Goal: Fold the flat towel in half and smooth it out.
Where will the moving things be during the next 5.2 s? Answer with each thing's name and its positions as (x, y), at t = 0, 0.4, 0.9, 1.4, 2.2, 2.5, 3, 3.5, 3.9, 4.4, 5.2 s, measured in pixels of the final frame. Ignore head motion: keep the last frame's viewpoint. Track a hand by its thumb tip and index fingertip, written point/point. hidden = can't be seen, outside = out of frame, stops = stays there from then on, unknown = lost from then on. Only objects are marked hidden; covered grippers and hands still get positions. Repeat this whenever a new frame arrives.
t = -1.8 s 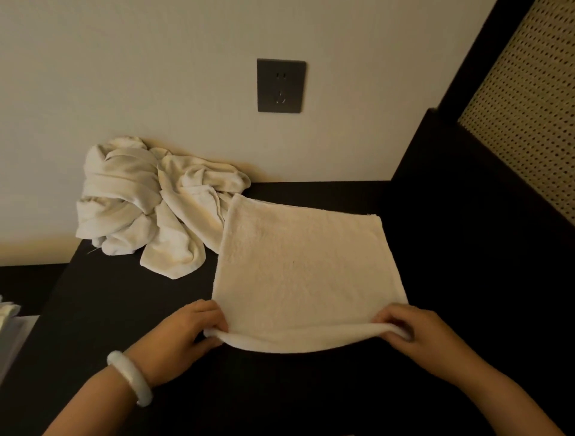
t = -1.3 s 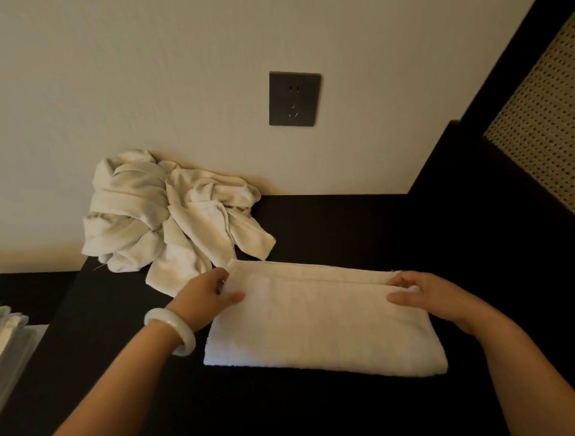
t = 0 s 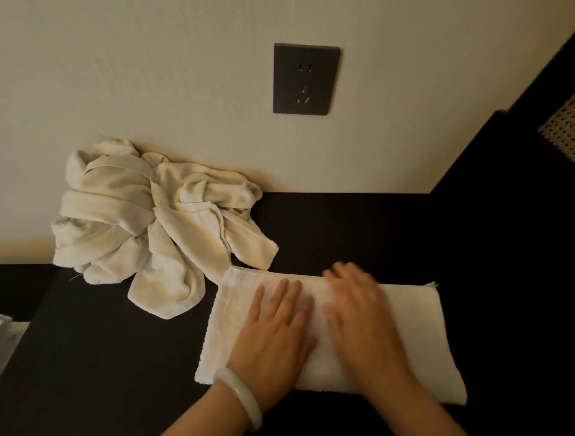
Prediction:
left hand: (312, 329)/(309, 295) (276, 308)/(272, 267) (225, 345)/(218, 350) (218, 342)/(214, 357) (269, 311)/(258, 267) (336, 308)/(340, 270) (319, 300)/(317, 264) (354, 318)/(364, 281) (353, 320)/(368, 284) (399, 353)/(420, 320) (389, 336)/(405, 318)
right hand: (327, 301)/(329, 272) (388, 309)/(409, 276) (225, 299)/(221, 265) (228, 298)/(224, 265) (324, 284)/(332, 250) (330, 298)/(334, 265) (346, 283)/(362, 248) (366, 284)/(370, 252) (408, 297)/(412, 269) (433, 362)/(433, 353) (375, 302)/(369, 278)

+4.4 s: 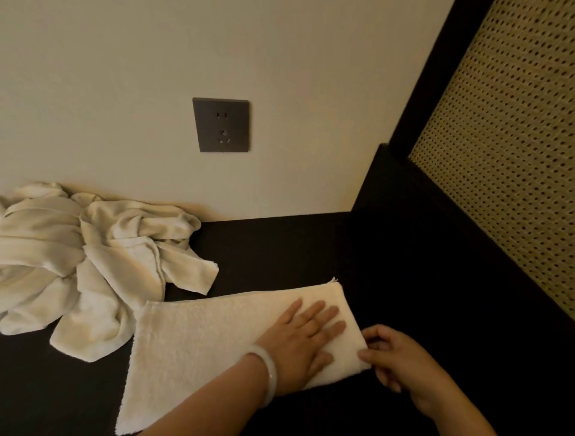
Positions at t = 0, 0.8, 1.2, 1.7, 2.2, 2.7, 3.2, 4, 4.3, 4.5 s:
small white terry towel: (247, 346) (247, 346) (247, 346) (247, 346) (247, 346) (247, 354) (159, 418) outside outside outside
left hand: (329, 352)/(344, 319) (317, 337)/(331, 319) (290, 327)/(304, 305) (245, 336)/(252, 296) (220, 340)/(212, 295) (159, 361)/(127, 331) (53, 406)/(52, 397) outside outside outside
right hand: (356, 354)/(357, 347) (305, 308)/(300, 289) (302, 309)/(304, 283) (286, 308)/(299, 274) (289, 309)/(299, 278) (322, 314)/(342, 282) (254, 343)/(264, 316) outside outside outside

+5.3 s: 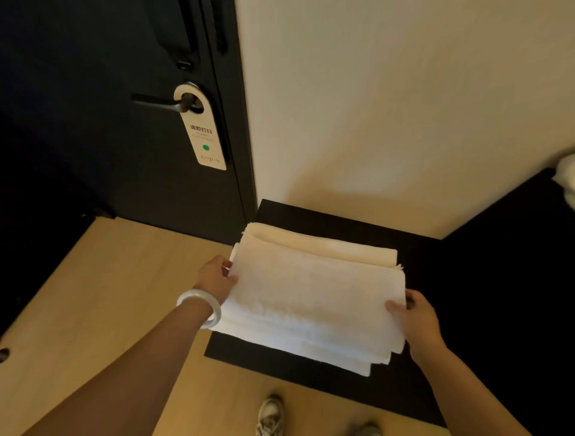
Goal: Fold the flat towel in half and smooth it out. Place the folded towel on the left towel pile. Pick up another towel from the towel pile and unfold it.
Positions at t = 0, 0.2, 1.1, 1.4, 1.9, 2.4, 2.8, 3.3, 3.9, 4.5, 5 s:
small white terry towel: (313, 295) (315, 277) stops
crumpled white towels: (566, 178) (566, 178) (566, 178) (566, 178) (566, 178) outside outside outside outside stops
left hand: (235, 275)/(232, 265) (274, 285)/(269, 248) outside/(558, 331) outside outside outside outside outside outside outside outside
right hand: (388, 302)/(399, 289) (369, 305)/(390, 272) outside outside outside outside outside outside outside outside outside

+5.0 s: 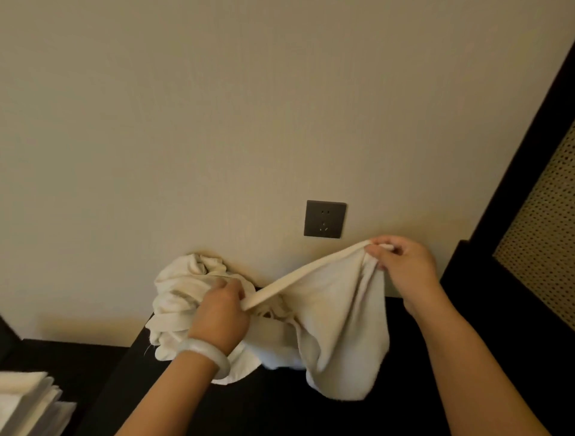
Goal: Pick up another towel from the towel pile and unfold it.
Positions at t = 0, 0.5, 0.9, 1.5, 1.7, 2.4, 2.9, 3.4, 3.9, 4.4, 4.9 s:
white hand towel: (332, 319) (296, 344) (306, 351) (300, 344) (303, 356) (347, 387) (363, 393) (361, 373) (339, 294) (337, 306) (361, 246)
left hand: (237, 300)/(243, 299) (267, 309)/(274, 316) (283, 331)/(267, 326) (299, 333)/(290, 337) (309, 339)/(299, 334) (315, 368)/(319, 360) (277, 348)/(284, 343) (260, 292)/(260, 298) (246, 221)/(247, 226) (237, 209)/(241, 215) (256, 177)/(264, 176)
right hand: (366, 248)/(368, 245) (305, 327)/(295, 329) (304, 326)/(304, 324) (319, 319)/(319, 309) (315, 339)/(311, 328) (417, 370)/(416, 365) (433, 378)/(428, 369) (454, 325)/(456, 313) (478, 251)/(479, 242) (479, 246)/(480, 238) (501, 222)/(512, 217)

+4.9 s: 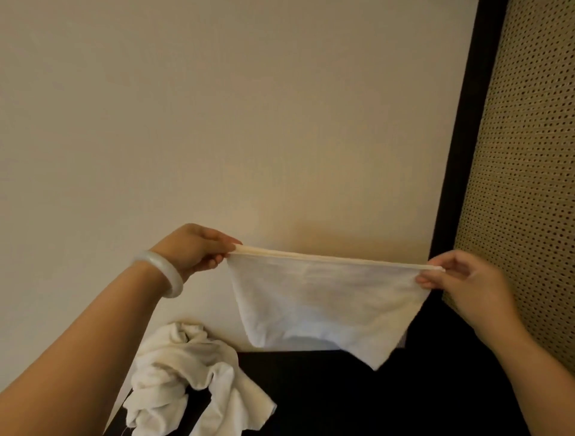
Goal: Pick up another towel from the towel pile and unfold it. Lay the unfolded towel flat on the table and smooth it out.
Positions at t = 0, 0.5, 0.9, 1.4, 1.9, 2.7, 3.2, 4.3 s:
white hand towel: (323, 301) (317, 416) outside outside outside outside outside outside
crumpled white towels: (190, 379) (190, 379) (190, 379) (190, 379) (190, 379) (181, 388) (178, 383) (168, 387)
left hand: (231, 251)/(238, 250) outside outside outside outside outside/(250, 419) (222, 412)/(215, 382) (254, 391)/(255, 385)
right hand: (421, 273)/(427, 268) outside outside outside outside outside outside/(286, 426) (320, 388)/(326, 390)

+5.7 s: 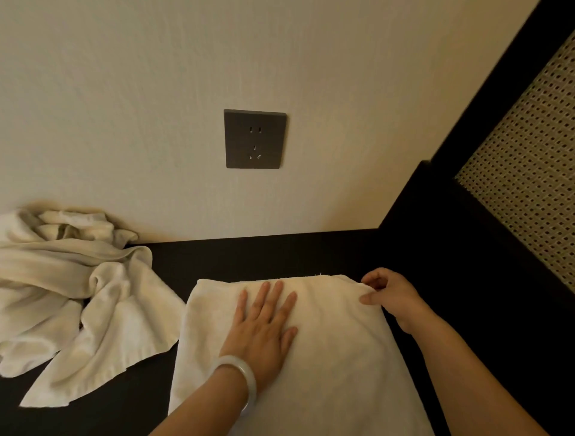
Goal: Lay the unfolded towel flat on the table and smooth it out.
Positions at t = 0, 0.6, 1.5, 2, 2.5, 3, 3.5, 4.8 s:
white hand towel: (296, 373) (294, 370) (294, 374) (294, 374) (294, 374) (294, 374) (294, 374) (294, 397)
left hand: (296, 326)/(295, 288) (296, 327)/(295, 288) (295, 327)/(295, 289) (225, 307)/(204, 272) (246, 322)/(226, 285) (283, 393)/(273, 345) outside/(282, 429) (188, 423)/(191, 427)
right hand: (359, 301)/(361, 283) (353, 291)/(361, 277) (333, 289)/(339, 263) (332, 286)/(351, 260) (336, 300)/(351, 266) (314, 361)/(329, 323) outside/(314, 392) (385, 396)/(393, 399)

